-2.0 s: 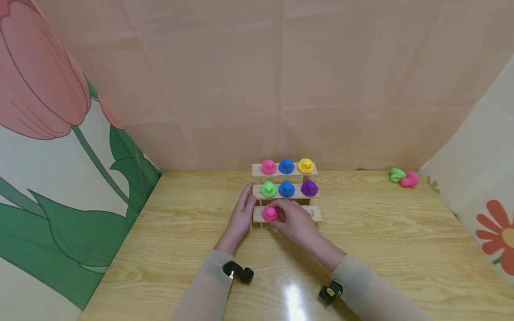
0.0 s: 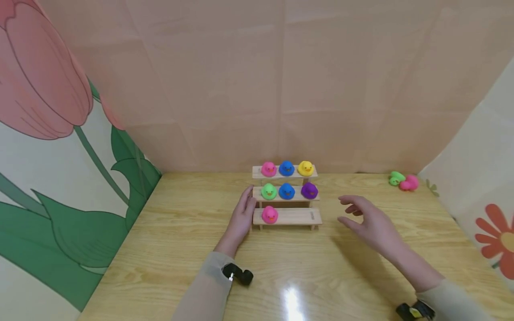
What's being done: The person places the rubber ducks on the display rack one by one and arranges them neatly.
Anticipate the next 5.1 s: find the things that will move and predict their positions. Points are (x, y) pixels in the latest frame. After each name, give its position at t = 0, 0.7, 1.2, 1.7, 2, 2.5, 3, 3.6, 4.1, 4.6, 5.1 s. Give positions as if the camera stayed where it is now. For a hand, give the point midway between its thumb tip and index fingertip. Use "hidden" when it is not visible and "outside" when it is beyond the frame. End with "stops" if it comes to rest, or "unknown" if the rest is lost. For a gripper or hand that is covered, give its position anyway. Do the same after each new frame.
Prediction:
green rubber duck: (396, 178) (396, 178) (396, 178) (396, 178) (396, 178) (396, 178) (396, 178) (398, 178) (397, 179) (390, 185) (378, 192)
pink rubber duck: (410, 184) (410, 184) (410, 184) (410, 184) (410, 184) (410, 184) (410, 184) (409, 182) (406, 182) (403, 188) (396, 196)
right hand: (349, 209) (380, 195) (396, 187) (403, 180) (404, 178) (406, 178) (409, 177) (408, 178) (404, 178) (400, 185) (391, 193)

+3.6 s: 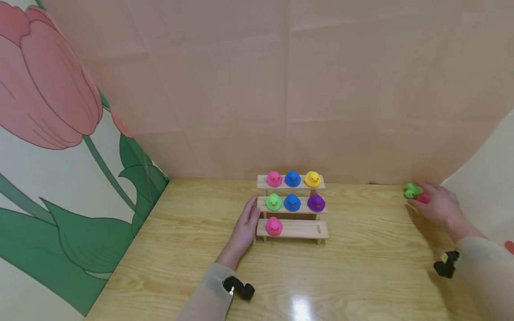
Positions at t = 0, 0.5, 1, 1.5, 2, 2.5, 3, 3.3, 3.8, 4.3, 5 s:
green rubber duck: (412, 191) (411, 192) (403, 197) (390, 205) (384, 206) (384, 206) (382, 206) (381, 202) (371, 201) (355, 208) (326, 221)
pink rubber duck: (423, 197) (420, 197) (417, 203) (408, 212) (401, 211) (397, 213) stops
right hand: (423, 190) (419, 190) (414, 197) (404, 205) (397, 205) (393, 205) (391, 204) (389, 201) (379, 200) (361, 209) (330, 223)

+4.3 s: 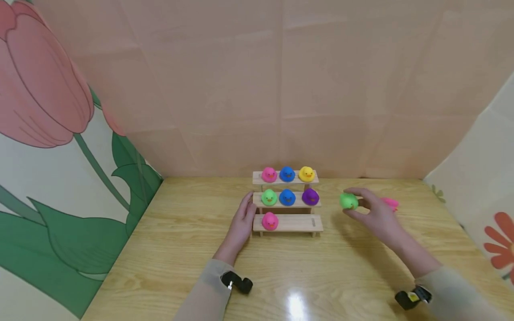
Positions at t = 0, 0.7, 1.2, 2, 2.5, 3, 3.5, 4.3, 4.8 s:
green rubber duck: (349, 202) (321, 215) (304, 220) (290, 221) stops
right hand: (354, 202) (325, 217) (310, 222) (298, 225) (300, 225) (300, 225) (309, 224) (372, 218) (388, 211)

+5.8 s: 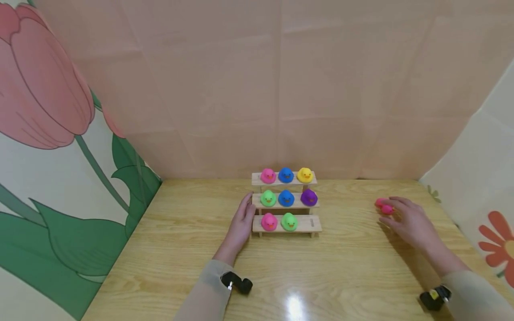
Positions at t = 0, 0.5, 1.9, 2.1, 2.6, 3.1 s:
pink rubber duck: (385, 207) (383, 206) (356, 209) (345, 212) (325, 219) (315, 223)
right hand: (390, 210) (388, 210) (362, 212) (353, 215) (335, 221) (324, 224)

